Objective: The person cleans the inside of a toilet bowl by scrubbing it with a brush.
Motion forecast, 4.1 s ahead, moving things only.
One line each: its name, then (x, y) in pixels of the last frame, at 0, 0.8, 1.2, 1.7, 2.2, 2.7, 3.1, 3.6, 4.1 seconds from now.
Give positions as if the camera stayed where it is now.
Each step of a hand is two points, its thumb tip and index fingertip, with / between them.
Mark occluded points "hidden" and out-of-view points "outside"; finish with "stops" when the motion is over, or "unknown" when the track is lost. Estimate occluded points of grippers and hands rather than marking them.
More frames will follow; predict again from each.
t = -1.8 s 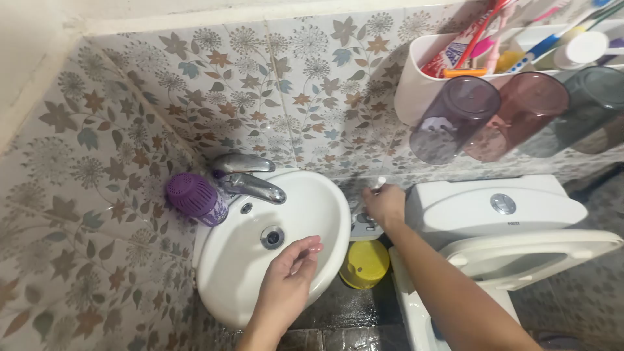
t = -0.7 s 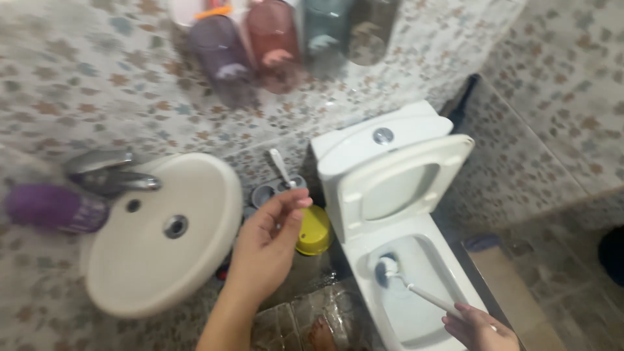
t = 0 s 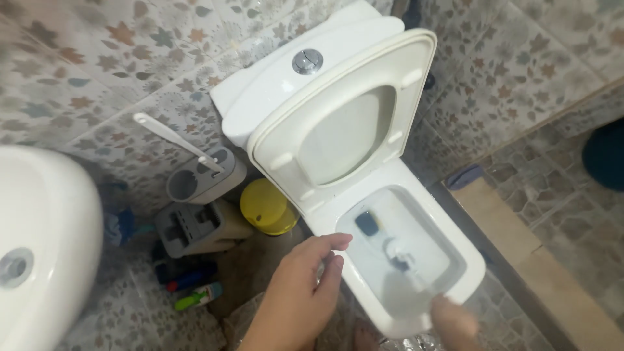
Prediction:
white toilet brush with dark bristles: (418, 282) (402, 290) (414, 262) (406, 266) (389, 256) (391, 254) (381, 252) (386, 243) (379, 252)
left hand: (340, 263)/(347, 244) (284, 276)/(289, 252) (373, 265)/(381, 249) (357, 278)/(362, 263) (341, 284)/(344, 268) (329, 293)/(334, 276) (333, 303)/(340, 290) (333, 301)/(340, 288) (338, 293)/(344, 281)
right hand: (433, 313)/(436, 310) outside (434, 279)/(437, 283) (423, 285)/(422, 281) (399, 271)/(399, 272) (403, 261)/(395, 262) (388, 257)/(385, 258) (390, 255)/(387, 263) (392, 271)/(391, 268)

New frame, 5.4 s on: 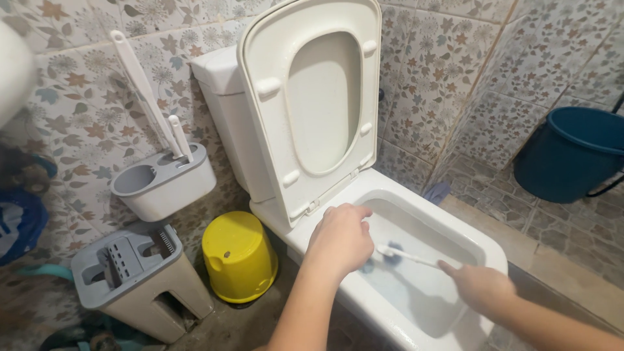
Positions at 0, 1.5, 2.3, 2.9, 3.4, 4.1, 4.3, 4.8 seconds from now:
white toilet brush with dark bristles: (422, 260) (400, 241) (401, 246) (401, 284) (388, 275) (407, 236) (387, 250) (497, 276)
left hand: (364, 226)/(370, 216) (351, 219)/(356, 208) (346, 222)/(351, 211) (344, 223)/(349, 211) (347, 224)/(353, 213) (351, 222)/(358, 212) (353, 222)/(360, 211) (360, 232)/(372, 214)
right hand: (471, 282)/(441, 264) (408, 255)/(401, 247) (406, 261)/(399, 260) (413, 293)/(401, 283) (401, 282)/(392, 278) (420, 245)/(414, 246) (406, 267)/(401, 260) (536, 304)/(528, 286)

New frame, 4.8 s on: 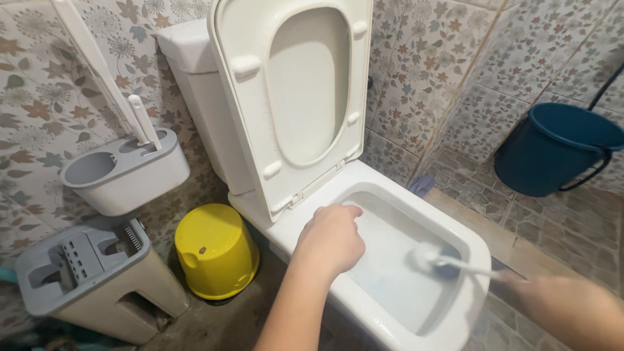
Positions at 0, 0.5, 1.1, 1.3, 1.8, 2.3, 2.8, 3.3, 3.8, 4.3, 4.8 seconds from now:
white toilet brush with dark bristles: (480, 271) (431, 281) (486, 253) (466, 318) (467, 331) (470, 315) (444, 301) (449, 264) (375, 276) (383, 275) (397, 232)
left hand: (344, 231)/(357, 211) (338, 233)/(349, 210) (339, 239)/(349, 213) (340, 242)/(350, 217) (344, 239)/(353, 218) (346, 243)/(353, 235) (346, 244)/(359, 224) (337, 245)/(346, 229) (314, 253)/(318, 237) (308, 256)/(313, 234) (302, 250)/(306, 231)
right hand: (517, 299)/(509, 281) (463, 284)/(437, 277) (528, 260)/(506, 254) (516, 302)/(503, 302) outside/(488, 337) (527, 331)/(519, 329) (491, 311)/(471, 308) (487, 300)/(460, 288) (406, 288)/(383, 275) (405, 282)/(386, 271) (403, 239)/(395, 236)

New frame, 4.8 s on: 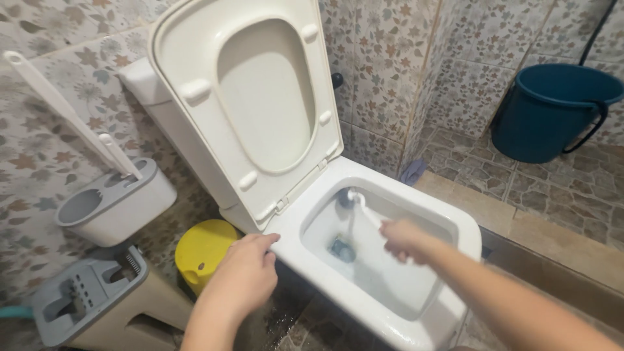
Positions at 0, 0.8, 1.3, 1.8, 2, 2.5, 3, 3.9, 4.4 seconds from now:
white toilet brush with dark bristles: (377, 223) (374, 225) (373, 228) (425, 287) (388, 270) (444, 227) (476, 242) (387, 247) (370, 251)
left hand: (269, 254)/(275, 235) (343, 246)/(351, 221) (322, 211)/(327, 187) (297, 220)/(301, 196) (295, 218)/(299, 193) (298, 228)/(306, 207) (319, 232)/(330, 204) (311, 231)/(321, 203) (309, 235)/(318, 205)
right hand: (383, 229)/(378, 227) (381, 238)/(371, 231) (380, 239)/(377, 232) (449, 285)/(443, 286) (421, 283)/(405, 271) (469, 226)/(452, 223) (502, 253)/(492, 242) (413, 254)/(400, 243) (386, 259)/(385, 254)

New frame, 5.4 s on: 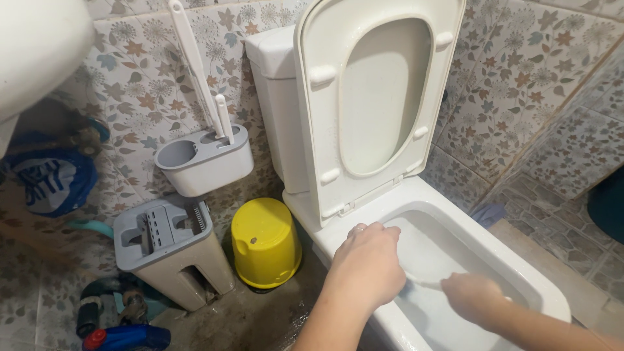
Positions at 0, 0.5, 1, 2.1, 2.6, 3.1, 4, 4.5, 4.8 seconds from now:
white toilet brush with dark bristles: (436, 285) (451, 284) (444, 284) (426, 302) (423, 291) (430, 270) (474, 308) (466, 309) (442, 305)
left hand: (389, 262)/(395, 236) (384, 263)/(390, 246) (384, 264)/(393, 250) (391, 259)/(398, 246) (411, 288)/(403, 256) (407, 267)/(404, 249) (416, 277)/(404, 258) (413, 270)/(416, 263) (412, 267)/(417, 258)
right hand: (454, 291)/(452, 293) (475, 291)/(460, 284) (460, 288)/(454, 288) (429, 294)/(423, 304) (405, 276)/(408, 276) (422, 257)/(426, 258) (508, 317)/(501, 315) (493, 319)/(475, 309) (473, 312)/(458, 302)

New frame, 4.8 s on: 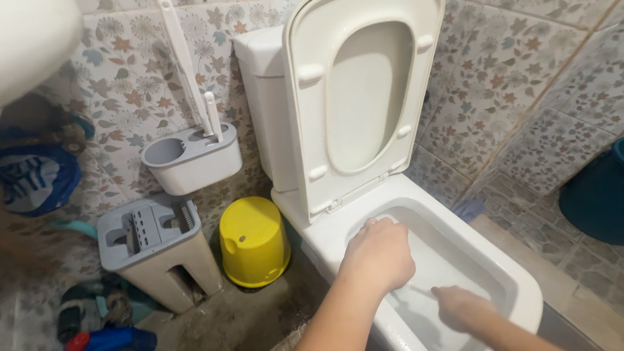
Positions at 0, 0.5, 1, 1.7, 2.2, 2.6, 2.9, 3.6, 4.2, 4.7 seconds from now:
white toilet brush with dark bristles: (425, 292) (426, 289) (430, 290) (534, 329) (583, 304) (558, 336) (575, 311) (516, 346) (503, 332) (476, 311)
left hand: (394, 253)/(399, 245) (396, 256)/(400, 248) (397, 245)/(403, 235) (520, 349)/(516, 342) (562, 317)/(568, 317) (527, 339)/(539, 343) (541, 318)/(547, 317) outside (490, 342)/(469, 331) (469, 320)/(445, 311)
right hand: (454, 297)/(440, 289) (451, 298)/(440, 288) (458, 303)/(446, 296) (564, 326)/(554, 319) outside/(623, 299) (578, 289)/(567, 329) (613, 265)/outside (555, 303)/outside (574, 296)/(577, 334) (532, 281)/(533, 314)

